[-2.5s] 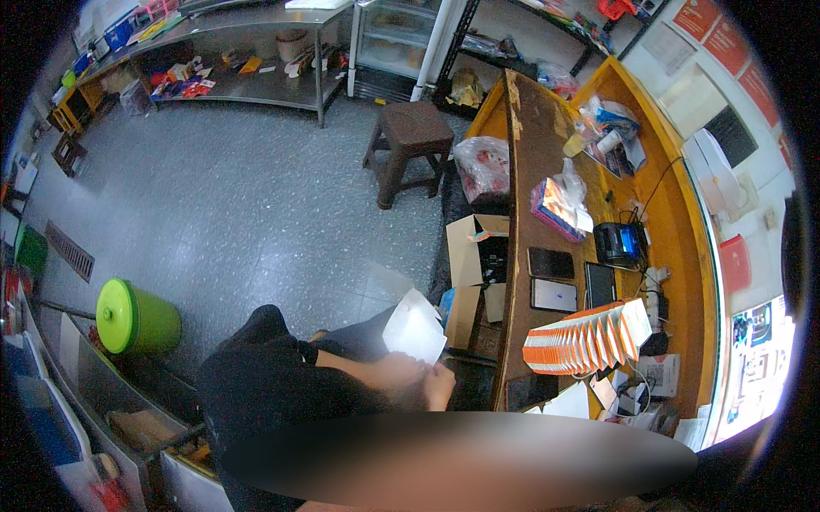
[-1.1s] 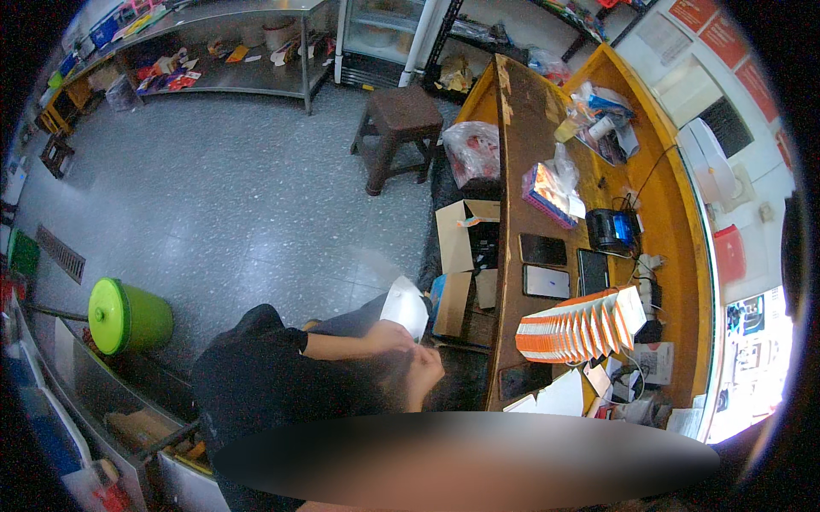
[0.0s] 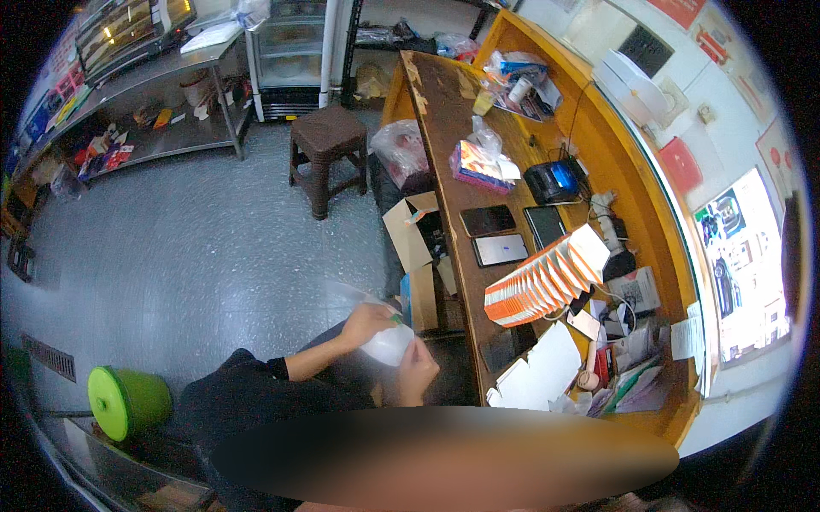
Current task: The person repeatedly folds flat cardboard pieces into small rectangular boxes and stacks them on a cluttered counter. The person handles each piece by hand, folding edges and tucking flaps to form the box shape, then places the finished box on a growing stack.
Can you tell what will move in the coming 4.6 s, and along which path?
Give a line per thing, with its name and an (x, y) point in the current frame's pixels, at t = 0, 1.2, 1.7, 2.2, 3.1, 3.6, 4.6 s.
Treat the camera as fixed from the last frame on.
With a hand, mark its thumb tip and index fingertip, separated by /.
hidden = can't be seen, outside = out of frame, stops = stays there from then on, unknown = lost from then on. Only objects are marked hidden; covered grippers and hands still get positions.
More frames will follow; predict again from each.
orange, yellow and green cardboard burger box: (384, 337) (363, 315) (396, 296) (433, 322) (409, 338) (407, 354) (392, 311)
left hand: (393, 323)/(389, 324) (393, 326)/(396, 314) (405, 316)/(401, 316) (400, 307)/(407, 296) (410, 314)/(415, 310) (413, 327)/(414, 321) (404, 336)/(407, 324)
right hand: (410, 344)/(413, 337) (411, 341)/(414, 325) (412, 340)/(426, 321) (419, 339)/(424, 321) (436, 334)/(441, 328) (442, 340)/(446, 338) (429, 350)/(431, 337)

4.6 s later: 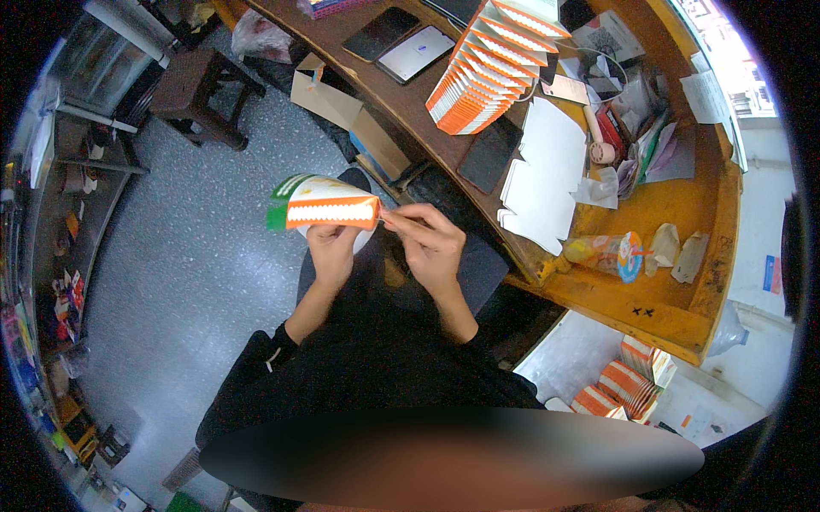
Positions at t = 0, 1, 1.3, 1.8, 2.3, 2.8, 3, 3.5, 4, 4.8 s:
orange, yellow and green cardboard burger box: (328, 209) (391, 189) (356, 199) (329, 211) (315, 249) (314, 249) (314, 251) (313, 234) (374, 207) (384, 272)
left hand: (363, 220)/(357, 206) (356, 245)/(367, 234) (381, 262)/(381, 243) (361, 242)/(361, 247) (362, 238)/(369, 239) (360, 237)/(364, 233) (359, 236)/(362, 231) (357, 238)/(361, 230) (340, 228)/(348, 229) (371, 238)/(369, 229)
right hand: (395, 223)/(386, 210) (434, 193)/(424, 197) (390, 217)/(392, 213) (376, 232)/(381, 234) (380, 242)/(378, 241) (377, 239)/(373, 239) (377, 243)/(372, 239) (374, 241)/(365, 232) (387, 222)/(410, 189) (414, 224)/(410, 227)

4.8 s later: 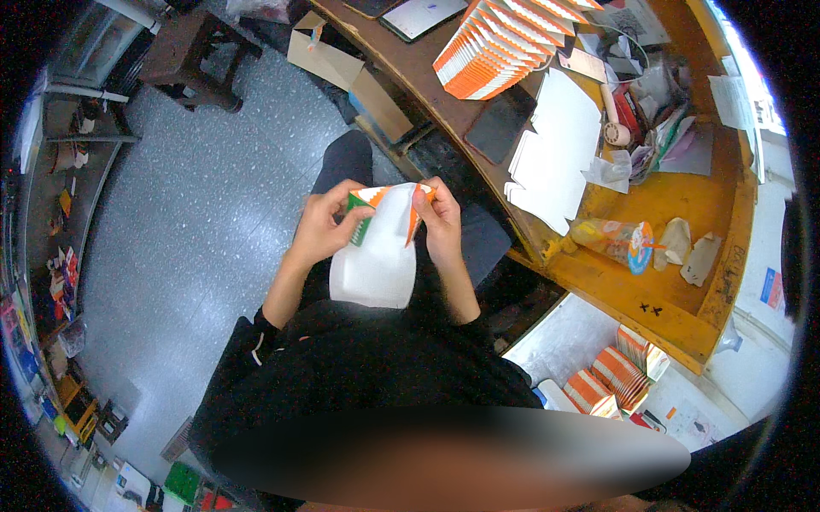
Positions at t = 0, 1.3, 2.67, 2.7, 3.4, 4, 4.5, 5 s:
orange, yellow and green cardboard burger box: (381, 243) (476, 166) (537, 222) (542, 228) (609, 224) (511, 4) (514, 16) (510, 16)
left hand: (368, 207)/(365, 196) (413, 158)/(415, 123) (484, 224)/(486, 225) (487, 226)/(488, 228) (578, 17)/outside (508, 68)/(499, 25) (480, 63)/(484, 37) (481, 16)/(465, 8)
right hand: (415, 193)/(410, 196) (496, 177)/(499, 172) (524, 257)/(500, 194) (528, 260)/(504, 194) (622, 251)/(593, 178) outside/(570, 17) (514, 30)/(531, 40) (506, 31)/(520, 43)

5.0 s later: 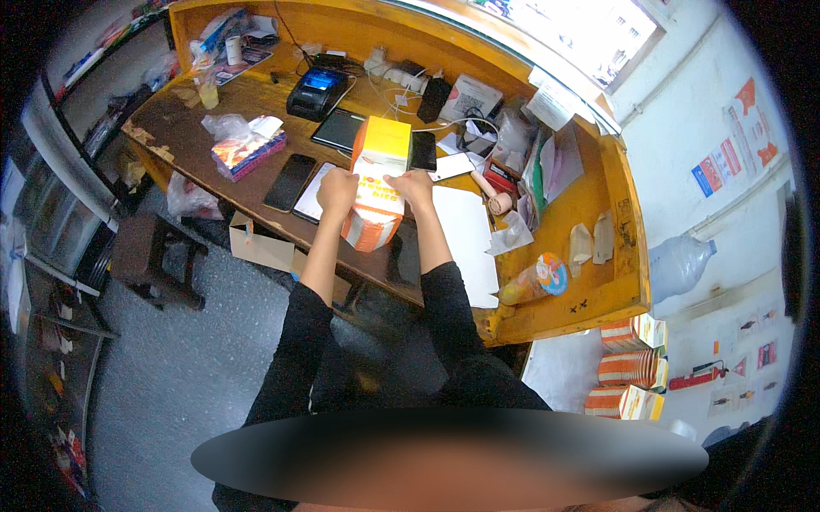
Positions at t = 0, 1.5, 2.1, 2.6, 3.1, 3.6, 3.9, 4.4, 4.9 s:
orange, yellow and green cardboard burger box: (379, 166) (392, 138) (392, 119) stops
orange, yellow and green cardboard burger box: (464, 246) (462, 248) (466, 257) (421, 304) (335, 324) (334, 328) (344, 326) (324, 316) (319, 305)
left hand: (359, 179)/(347, 176) (412, 170)/(402, 149) (422, 259)/(412, 238) (425, 349)/(428, 327) (350, 330)/(338, 316) (336, 321)/(335, 314) (349, 323)/(345, 312) (347, 323)/(343, 313) (345, 324)/(332, 307)
right hand: (382, 179)/(397, 182) (436, 270)/(439, 271) (514, 310)/(504, 303) (428, 324)/(434, 299) (380, 331)/(370, 315) (354, 314)/(354, 303) (363, 309)/(361, 303) (361, 312)/(354, 305) (365, 325)/(353, 315)

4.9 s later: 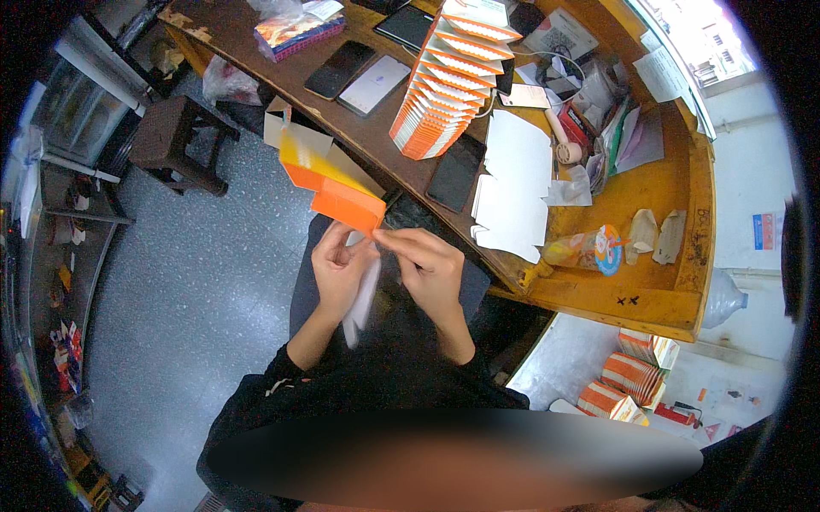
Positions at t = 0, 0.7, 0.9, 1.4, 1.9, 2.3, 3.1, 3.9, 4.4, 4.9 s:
orange, yellow and green cardboard burger box: (343, 211) (363, 227) (368, 268) (355, 253) (307, 201) (329, 195) (311, 233) (327, 208) (336, 219) (321, 257)
left hand: (370, 238)/(360, 215) (342, 220)/(337, 209) (344, 230)/(342, 226) (358, 241)/(359, 239) (350, 237)/(340, 235) (350, 264)/(353, 249) (349, 238)/(351, 235) (350, 238)/(343, 224) (333, 227)/(334, 217) (355, 243)/(346, 234)
right hand: (394, 244)/(383, 230) (378, 243)/(371, 222) (388, 232)/(385, 220) (378, 237)/(376, 226) (377, 242)/(368, 227) (407, 216)/(404, 218) (367, 237)/(369, 235) (366, 247)/(361, 237) (363, 245)/(360, 230) (372, 227)/(373, 224)

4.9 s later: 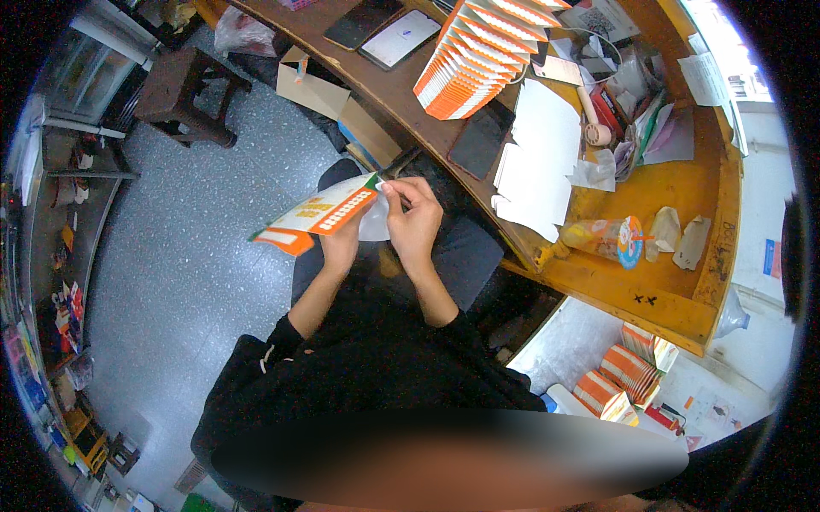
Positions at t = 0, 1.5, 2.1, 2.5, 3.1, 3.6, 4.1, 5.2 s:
orange, yellow and green cardboard burger box: (331, 215) (365, 218) (334, 220) (317, 160) (324, 167) (335, 164) (357, 173) (311, 220)
left hand: (368, 203)/(359, 192) (339, 195)/(333, 192) (355, 211)/(354, 203) (363, 219)/(350, 191) (352, 206)/(353, 198) (362, 221)/(366, 210) (377, 248)/(379, 221) (354, 217)/(361, 217)
right hand: (387, 187)/(389, 184) (385, 191)/(377, 184) (372, 203)/(372, 194) (372, 215)/(363, 201) (365, 209)/(378, 190) (414, 184)/(394, 188) (396, 191)/(401, 197) (372, 224)/(371, 223)

